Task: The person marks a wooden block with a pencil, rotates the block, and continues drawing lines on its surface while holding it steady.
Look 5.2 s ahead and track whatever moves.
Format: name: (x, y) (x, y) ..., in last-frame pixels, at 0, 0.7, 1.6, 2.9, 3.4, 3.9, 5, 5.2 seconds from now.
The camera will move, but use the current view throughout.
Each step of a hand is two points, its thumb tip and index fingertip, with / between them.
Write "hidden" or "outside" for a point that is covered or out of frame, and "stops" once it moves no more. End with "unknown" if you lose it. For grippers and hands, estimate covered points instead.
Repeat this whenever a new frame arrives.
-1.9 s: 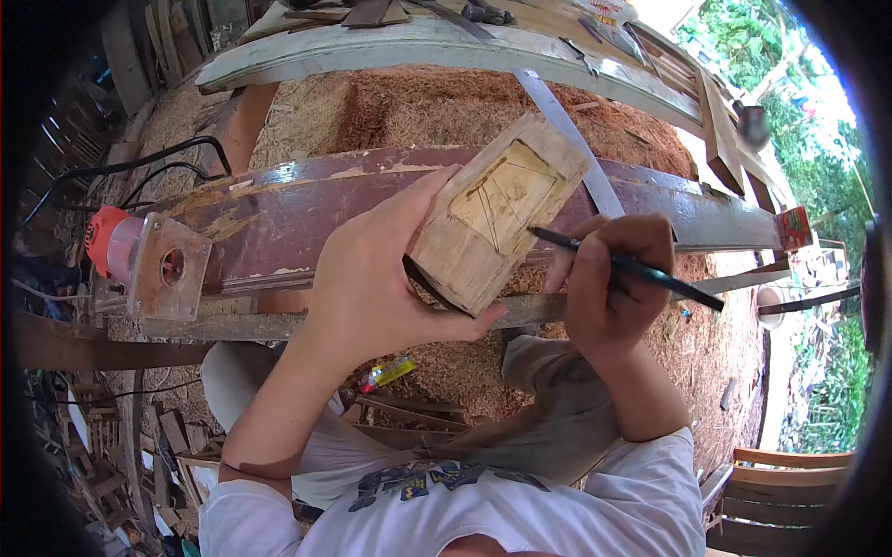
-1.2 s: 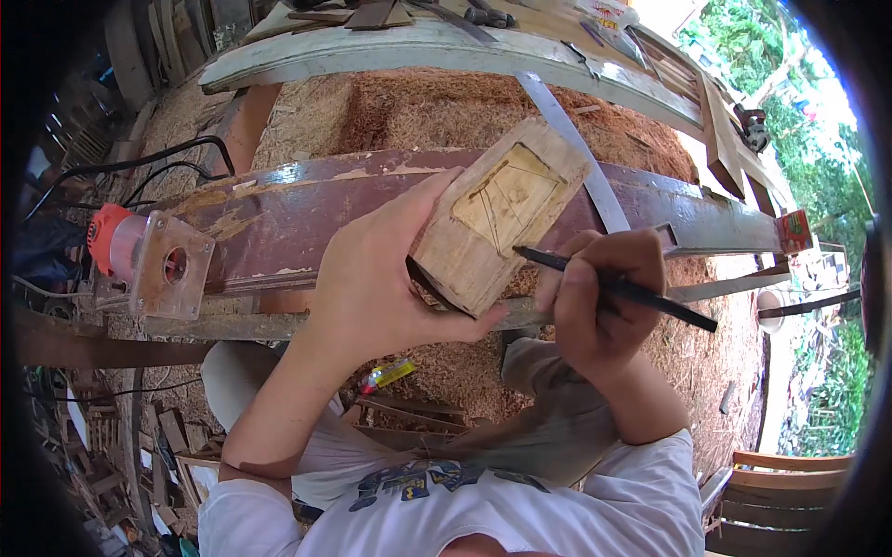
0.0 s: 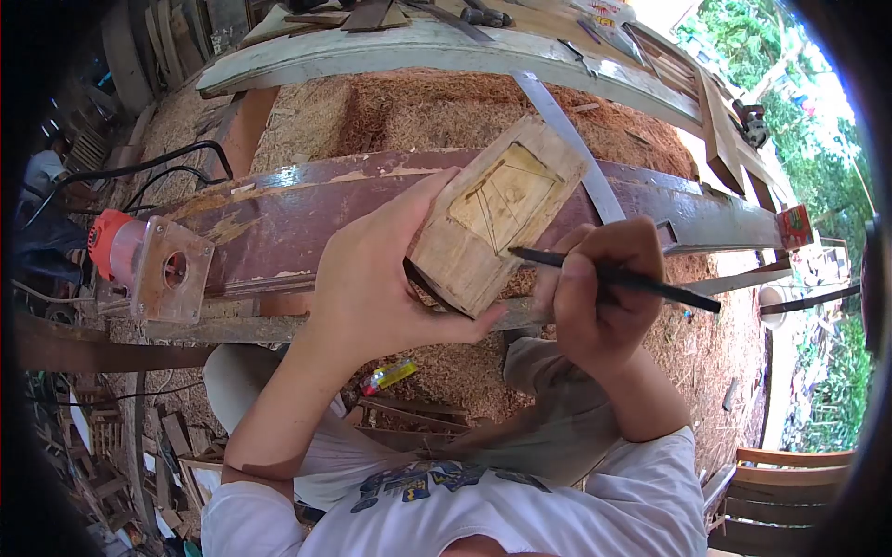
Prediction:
wooden block with rectangular recess: (498, 213) (498, 214) (498, 214) (499, 213) (498, 213) (499, 212) (485, 202) (474, 201)
black pen: (616, 277) (616, 275) (631, 239) (635, 231) (643, 212) (642, 215) (638, 218) (633, 250)
left hand: (480, 304)/(462, 169) (491, 308)/(463, 170) (478, 306)/(464, 170) (478, 307)/(459, 169) (483, 310)/(464, 171) (481, 308)/(460, 172) (406, 234)/(391, 145) (391, 194)/(369, 140)
right hand: (566, 256)/(578, 252) (561, 255)/(573, 249) (591, 220)/(598, 218) (603, 199)/(606, 200) (602, 195)/(610, 197) (611, 187)/(616, 191) (612, 177)/(595, 154) (603, 216)/(591, 187)

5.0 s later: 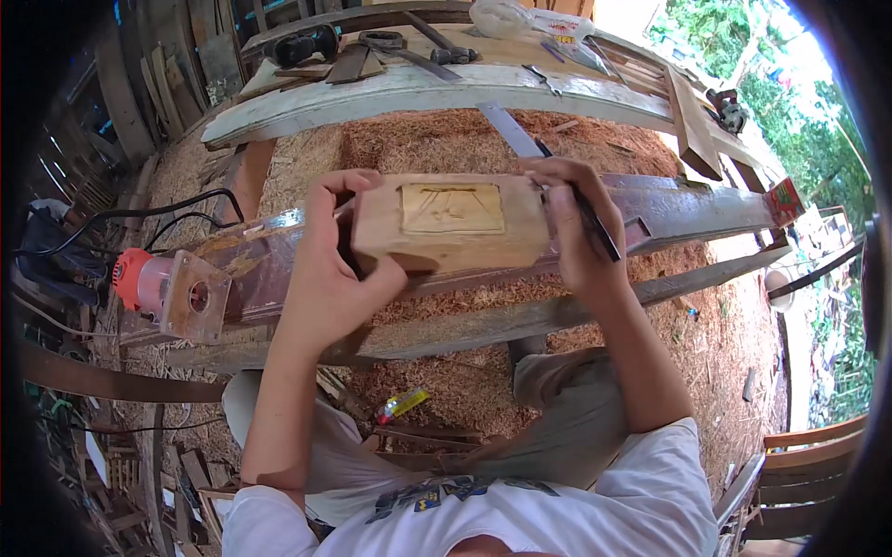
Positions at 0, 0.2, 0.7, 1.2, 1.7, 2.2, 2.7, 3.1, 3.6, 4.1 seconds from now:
black pen: (587, 213) (581, 240) (576, 235) (544, 231) (524, 224) (522, 222) (523, 224) (531, 221) stops
left hand: (389, 255)/(369, 184) (375, 224)/(352, 181) (455, 325)/(405, 164) (451, 315)/(411, 170) (452, 312)/(412, 171) unknown
right hand: (557, 182)/(539, 165) (549, 216)/(534, 193) (552, 226)/(529, 196) (514, 236)/(509, 222) (492, 232)/(490, 224) (486, 232)/(484, 225) (488, 232)/(486, 229) (496, 227)/(497, 217) (487, 228)/(490, 223) (493, 224)/(497, 216)

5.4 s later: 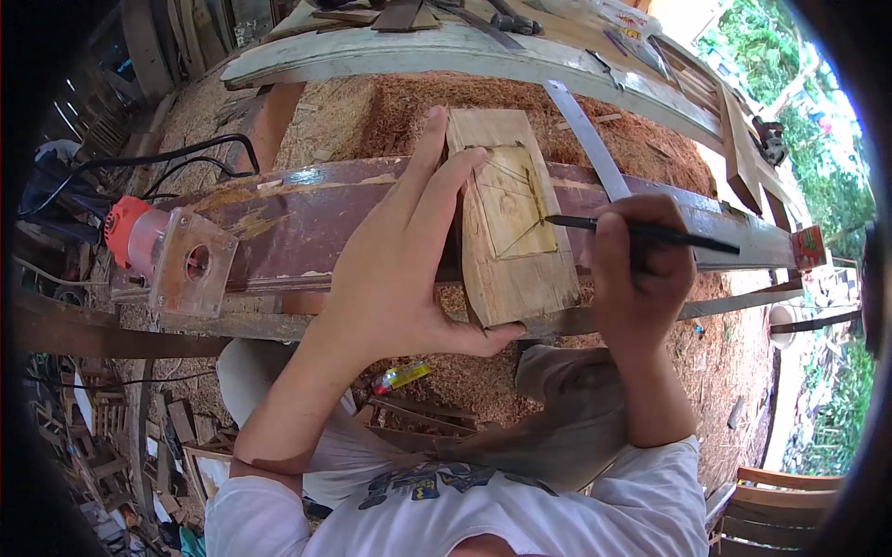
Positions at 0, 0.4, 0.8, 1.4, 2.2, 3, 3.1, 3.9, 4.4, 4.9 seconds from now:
wooden block with rectangular recess: (511, 214) (494, 209) (493, 202) stops
black pen: (643, 231) (670, 214) (640, 242) (621, 213) (626, 191) (623, 200) (630, 183) (626, 194) stops
left hand: (498, 318)/(488, 145) (461, 308)/(478, 149) (503, 287)/(446, 122) (499, 287)/(446, 132) (498, 287)/(452, 135) (489, 286)/(454, 135) stops
right hand: (598, 218)/(604, 216) (645, 193)/(640, 187) (610, 228)/(606, 210) (569, 205)/(572, 200) (573, 187)/(573, 188) (585, 175)/(578, 179) (587, 170)/(580, 175) (585, 173)/(579, 178) (585, 174)/(582, 178) (578, 183)/(576, 185)

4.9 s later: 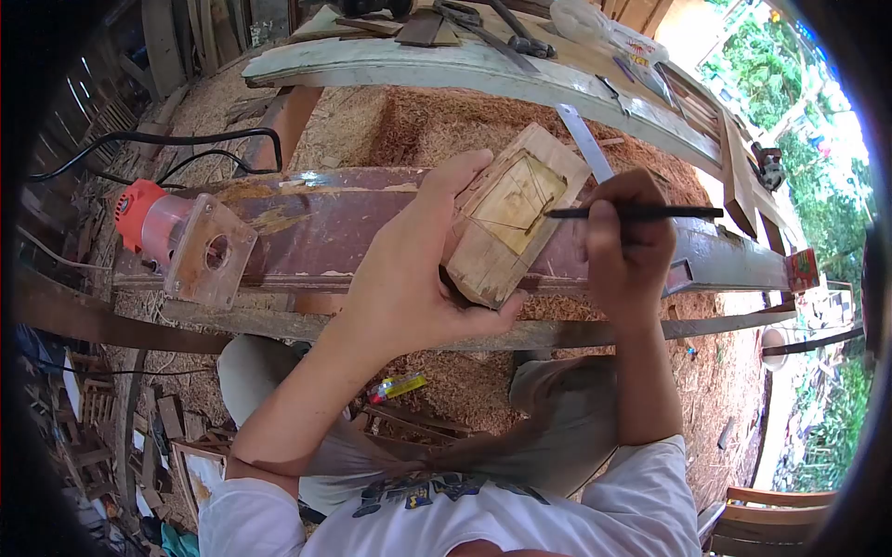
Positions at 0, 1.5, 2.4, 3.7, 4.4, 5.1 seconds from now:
wooden block with rectangular recess: (514, 213) (514, 213) (489, 226) (493, 231) stops
black pen: (634, 212) (658, 190) (625, 233) (633, 226) (632, 242) (633, 242)
left hand: (506, 294)/(484, 157) (492, 287)/(469, 140) (468, 267)/(450, 155) (472, 273)/(456, 148) stops
right hand: (592, 202)/(589, 204) (639, 169)/(634, 153) (583, 225)/(584, 218) (593, 219)/(594, 216) (593, 223)/(594, 220) (593, 226)/(592, 226)

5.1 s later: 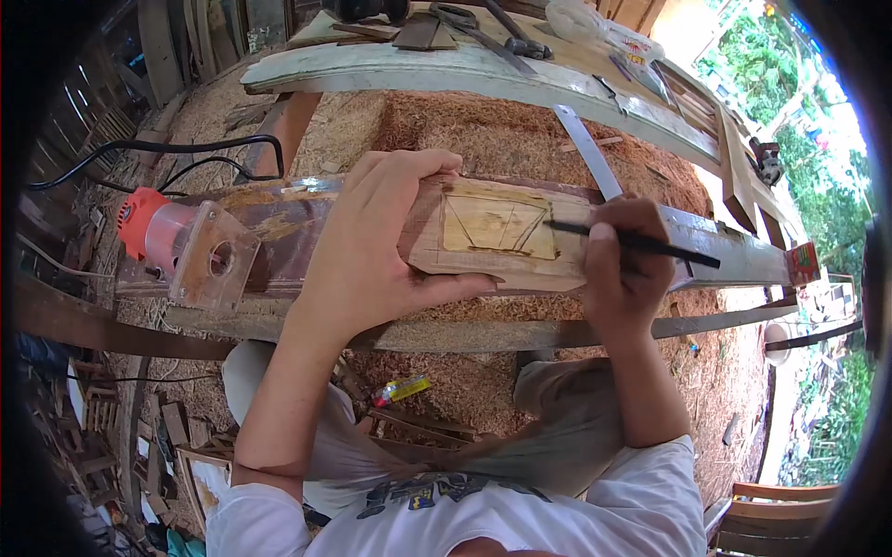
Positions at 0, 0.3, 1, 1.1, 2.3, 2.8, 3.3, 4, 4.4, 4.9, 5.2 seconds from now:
wooden block with rectangular recess: (496, 233) (496, 233) (496, 232) (496, 233) (493, 234) (497, 235) (504, 247) (530, 236) (531, 260) (542, 254) (540, 254)
black pen: (633, 241) (635, 233) (625, 259) (630, 244) (601, 256) (608, 251) (620, 265) (647, 240) (638, 223) (676, 281) (655, 295)
left hand: (475, 275)/(454, 156) (475, 277)/(455, 158) (474, 276)/(456, 157) (475, 277)/(456, 156) (473, 275)/(456, 156) (475, 277)/(459, 155) (467, 296)/(461, 159) (527, 309)/(496, 183) (527, 363)/(532, 250) (528, 329)/(507, 217) (530, 331)/(503, 213)
right hand: (593, 226)/(591, 226) (594, 223)/(592, 225) (587, 233)/(588, 232) (585, 234)/(590, 230) (547, 241)/(551, 237) (556, 245)/(557, 236) (583, 250)/(582, 233) (625, 213)/(614, 197) (622, 202)/(598, 180) (662, 270)/(643, 248) (636, 287)/(635, 282)

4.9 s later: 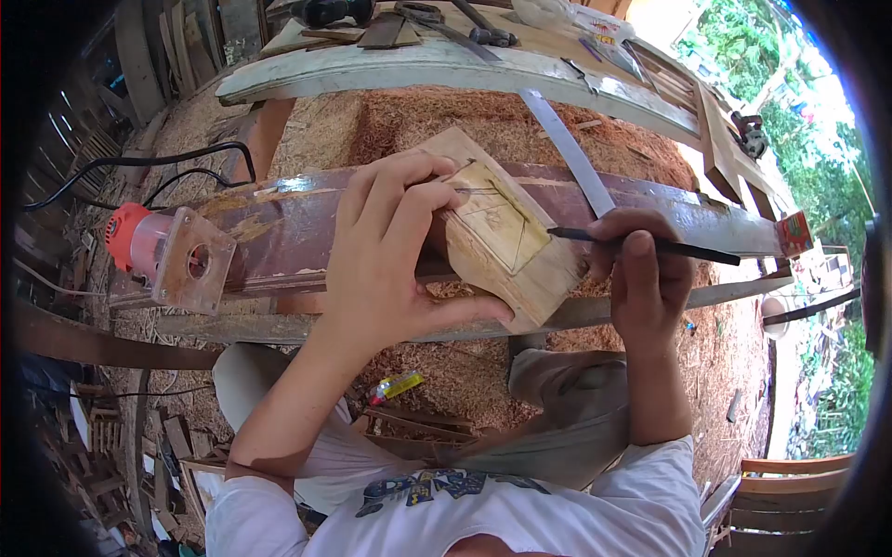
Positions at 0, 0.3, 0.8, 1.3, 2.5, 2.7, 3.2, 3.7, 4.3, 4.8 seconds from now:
wooden block with rectangular recess: (499, 228) (497, 228) (494, 228) (494, 227) (494, 227) (495, 227) (495, 228) (497, 229) (498, 227) (482, 206)
black pen: (644, 244) (622, 261) (614, 242) (612, 231) (614, 234) (614, 233) (618, 229) (620, 219) (636, 249) (607, 219)
left hand: (495, 307)/(458, 193) (497, 309)/(452, 189) (497, 309)/(451, 195) (494, 309)/(448, 198) (494, 310)/(450, 197) (494, 310)/(450, 198) (494, 310)/(448, 201) (496, 311)/(450, 200) (495, 302)/(447, 203) (418, 184)/(369, 130)
right hand: (627, 234)/(605, 213) (600, 253)/(599, 249) (584, 228)/(583, 230) (575, 223)/(578, 225) (577, 222)/(579, 223) (576, 221)/(578, 222) (579, 216)/(581, 218) (585, 207)/(586, 210) (591, 224)/(592, 201) (545, 243)/(588, 182)

